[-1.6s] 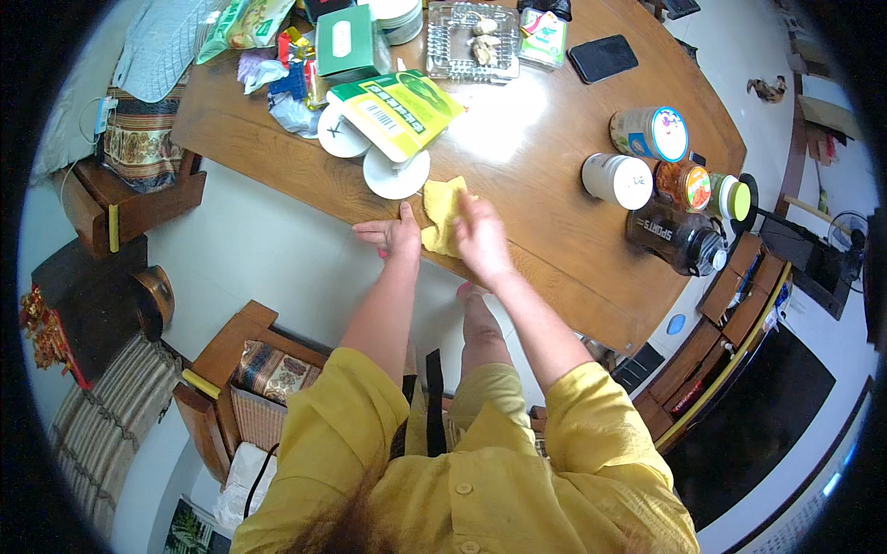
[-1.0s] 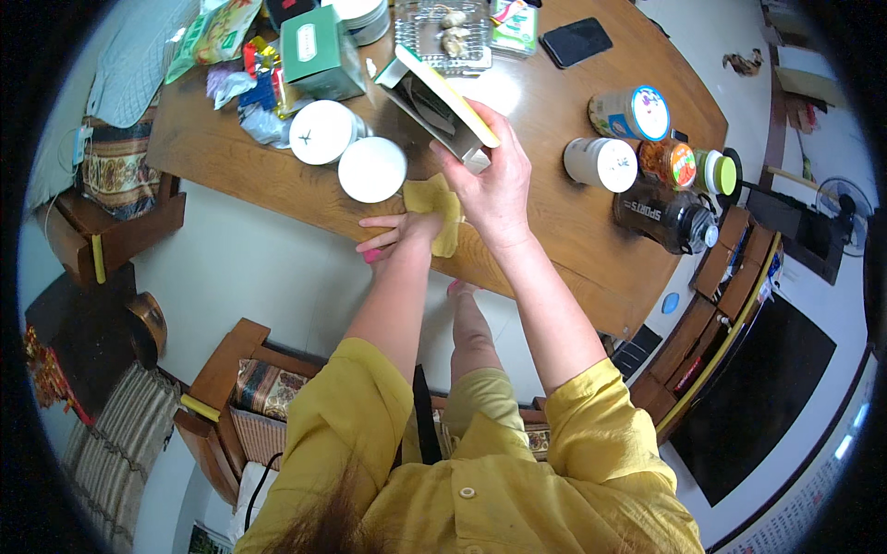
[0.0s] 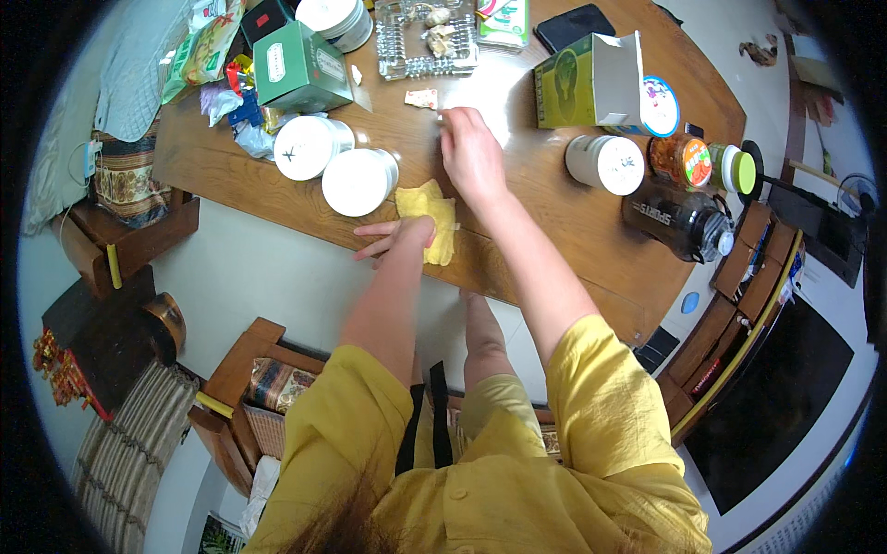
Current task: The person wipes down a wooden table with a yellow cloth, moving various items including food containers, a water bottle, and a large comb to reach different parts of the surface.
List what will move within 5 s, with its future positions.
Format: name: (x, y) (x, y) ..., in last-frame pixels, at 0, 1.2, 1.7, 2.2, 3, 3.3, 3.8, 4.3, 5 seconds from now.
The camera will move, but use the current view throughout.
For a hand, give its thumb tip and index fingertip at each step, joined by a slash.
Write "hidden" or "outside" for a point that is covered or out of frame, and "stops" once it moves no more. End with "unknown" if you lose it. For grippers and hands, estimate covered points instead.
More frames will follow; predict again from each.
jar with plain white lid: (358, 181) (358, 181) (358, 181) (358, 181) (358, 181) (395, 172) (453, 160) (546, 177) (546, 177)
jar with marked white lid: (309, 147) (309, 147) (309, 147) (309, 147) (309, 147) (309, 147) (309, 147) (309, 147) (557, 255)
small white paper scrap: (421, 98) (378, 91) (441, 141) (433, 221) (339, 210) (314, 209) (332, 206) (326, 207) (378, 200)
left hand: (424, 244)/(356, 229) (355, 216)/(338, 207) (354, 226)/(345, 212) (430, 222)/(436, 208) (340, 203)/(340, 194) (318, 201)/(317, 191) (329, 198)/(332, 185) (323, 196)/(324, 180) (379, 191)/(389, 180)
right hand: (448, 132)/(446, 115) (395, 95)/(378, 75) (451, 149)/(453, 141) (443, 230)/(448, 219) (365, 225)/(353, 206) (346, 231)/(335, 205) (434, 175)/(510, 141) (346, 183)/(382, 119) (533, 255)/(604, 260)

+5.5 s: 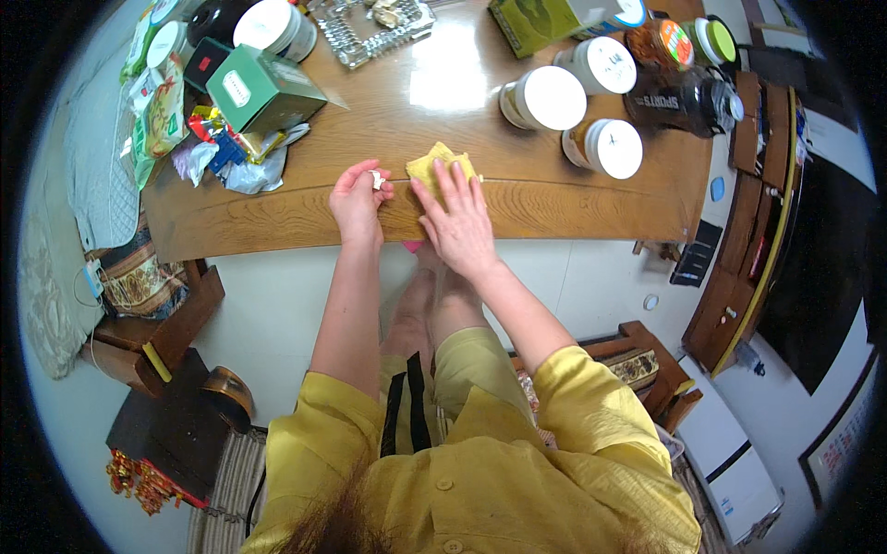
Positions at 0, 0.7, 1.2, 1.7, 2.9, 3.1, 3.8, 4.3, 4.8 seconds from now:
yellow cloth: (439, 173) (342, 178) (332, 213) (381, 181) (385, 184) (372, 198) (372, 198) (367, 130) (362, 132)
dark green box: (263, 91) (263, 91) (263, 91) (263, 91) (263, 91) (263, 91) (482, 33) (485, 42) (485, 42)
small white paper scrap: (377, 179) (328, 222) (317, 241) (288, 253) (222, 254) (254, 238) (315, 175) (310, 196) (301, 211)
left hand: (371, 172)/(375, 160) (320, 216)/(321, 205) (308, 238)/(308, 228) (279, 251)/(280, 241) (216, 249)/(220, 238) (249, 232)/(254, 221) (311, 166)/(318, 156) (307, 185)/(313, 177) (296, 204)/(301, 196)
right hand: (434, 210)/(429, 173) (363, 204)/(334, 182) (364, 251)/(328, 245) (388, 197)/(399, 163) (397, 212)/(384, 179) (316, 160)/(359, 105) (469, 66)/(526, 39) (376, 152)/(355, 129) (376, 157)/(347, 137)

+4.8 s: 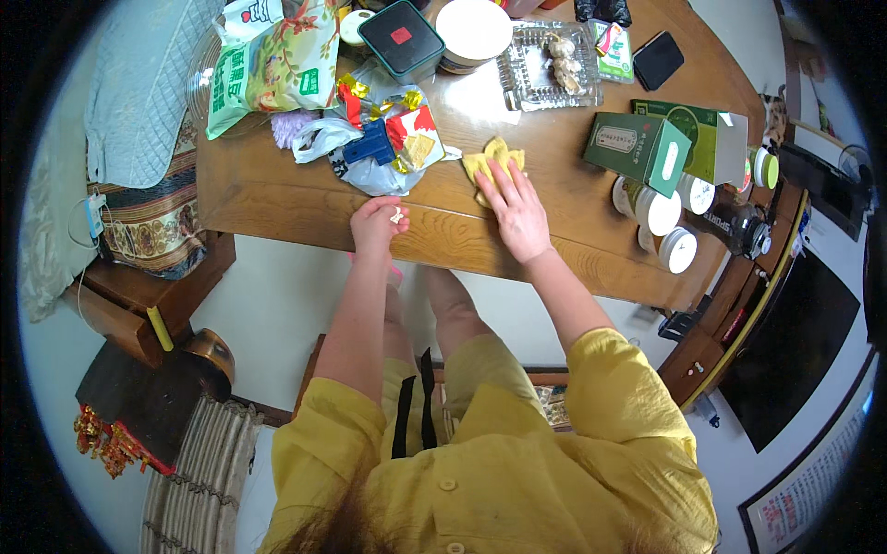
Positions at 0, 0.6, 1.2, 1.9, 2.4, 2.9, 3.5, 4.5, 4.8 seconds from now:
yellow cloth: (493, 166) (487, 136) (489, 102) (485, 107) (491, 153) (528, 147) (506, 142) (274, 180) (259, 197)
small white paper scrap: (396, 215) (391, 204) (395, 208) (395, 208) (393, 209) (391, 208) (398, 204) (237, 242) (209, 254)
left hand: (394, 206)/(398, 199) (396, 204)/(398, 195) (396, 205)/(398, 196) (397, 205)/(401, 198) (397, 206)/(400, 199) (395, 204)/(398, 196) (400, 200)/(403, 194) (233, 239)/(236, 229) (206, 251)/(208, 242)
right hand: (499, 194)/(479, 166) (491, 151)/(483, 137) (474, 115)/(474, 108) (476, 120)/(475, 107) (493, 166)/(481, 154) (531, 170)/(529, 149) (495, 168)/(498, 131) (271, 218)/(261, 189) (275, 230)/(255, 207)

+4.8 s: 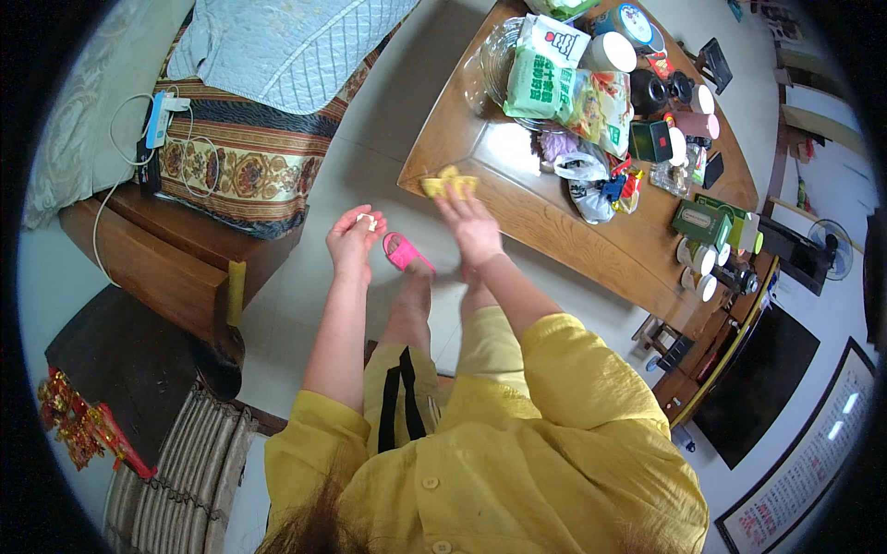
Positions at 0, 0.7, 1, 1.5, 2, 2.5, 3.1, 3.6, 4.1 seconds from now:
yellow cloth: (449, 183) (434, 107) (415, 53) (513, 64) hidden hidden (620, 24) outside outside
small white paper scrap: (369, 220) (326, 74) outside outside outside outside outside outside outside
white printed packet: (556, 40) (556, 40) (556, 40) (558, 40) (532, 58) (534, 64) (589, 0) hidden hidden
left hand: (368, 216)/(369, 207) (326, 68)/(333, 66) outside outside outside outside outside outside outside
right hand: (458, 219)/(444, 191) (423, 121)/(430, 99) (424, 55)/(423, 37) (540, 59)/(547, 64) (554, 77)/(552, 75) (560, 76)/(554, 80) (636, 13)/(626, 12) outside outside

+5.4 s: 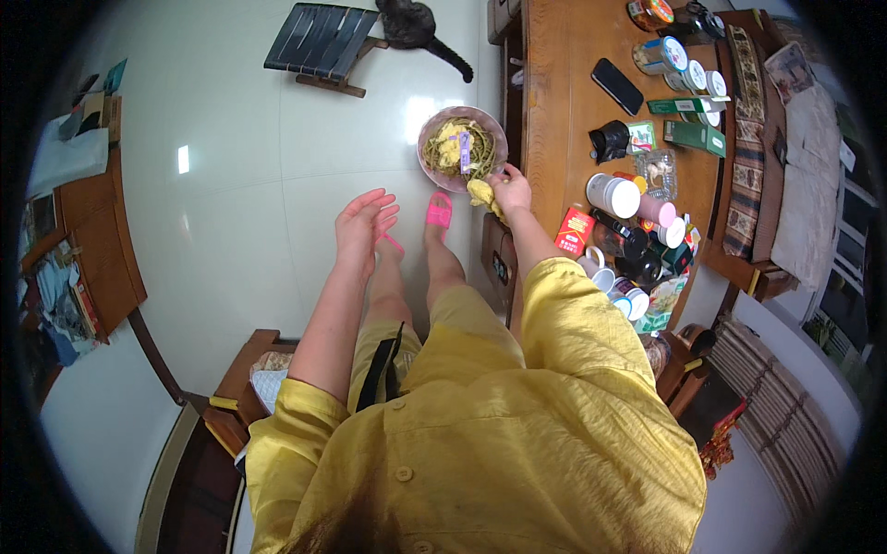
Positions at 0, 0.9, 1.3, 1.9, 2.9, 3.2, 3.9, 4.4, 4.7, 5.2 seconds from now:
yellow cloth: (484, 195) (286, 172) (197, 140) (82, 157) hidden hidden hidden hidden hidden hidden
left hand: (375, 203)/(382, 192) (240, 149)/(257, 135) (153, 153)/(167, 134) (78, 161)/(87, 142) unknown
right hand: (488, 177)/(505, 169) (297, 128)/(285, 139) (191, 91)/(194, 110) (86, 178)/(74, 156) unknown

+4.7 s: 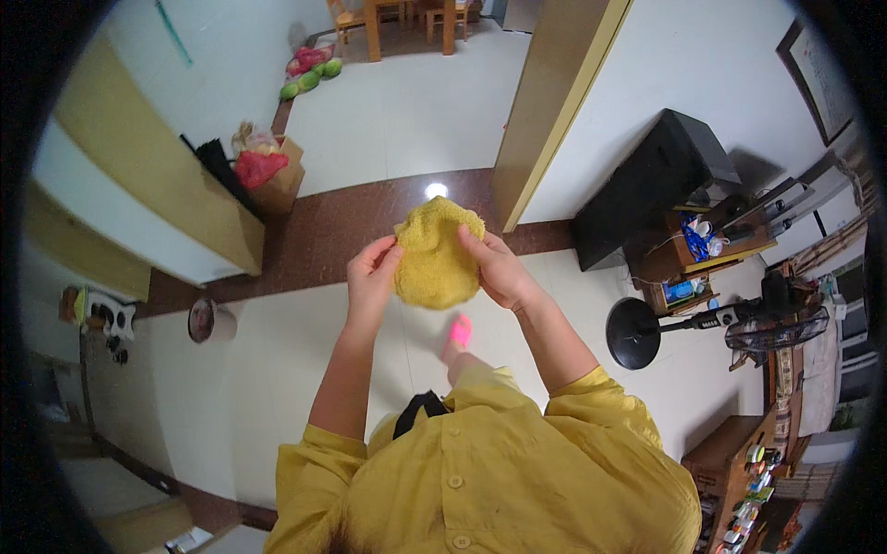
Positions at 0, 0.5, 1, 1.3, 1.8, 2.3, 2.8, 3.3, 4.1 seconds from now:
yellow cloth: (438, 253) (458, 112) (569, 142) (624, 167) (672, 180) (632, 143) (518, 95) (424, 71) outside
left hand: (398, 252)/(395, 238) (429, 104)/(427, 100) (550, 129)/(564, 120) (616, 148)/(619, 148) (670, 159)/(663, 159) (612, 111)/(610, 118) (500, 69)/(500, 72) (406, 57)/(402, 61) outside
right hand: (462, 225)/(438, 232) (487, 85)/(463, 93) (573, 148)/(585, 146) (638, 170)/(639, 171) (694, 181)/(675, 169) (652, 133)/(632, 127) (538, 81)/(518, 85) (435, 60)/(429, 67) outside

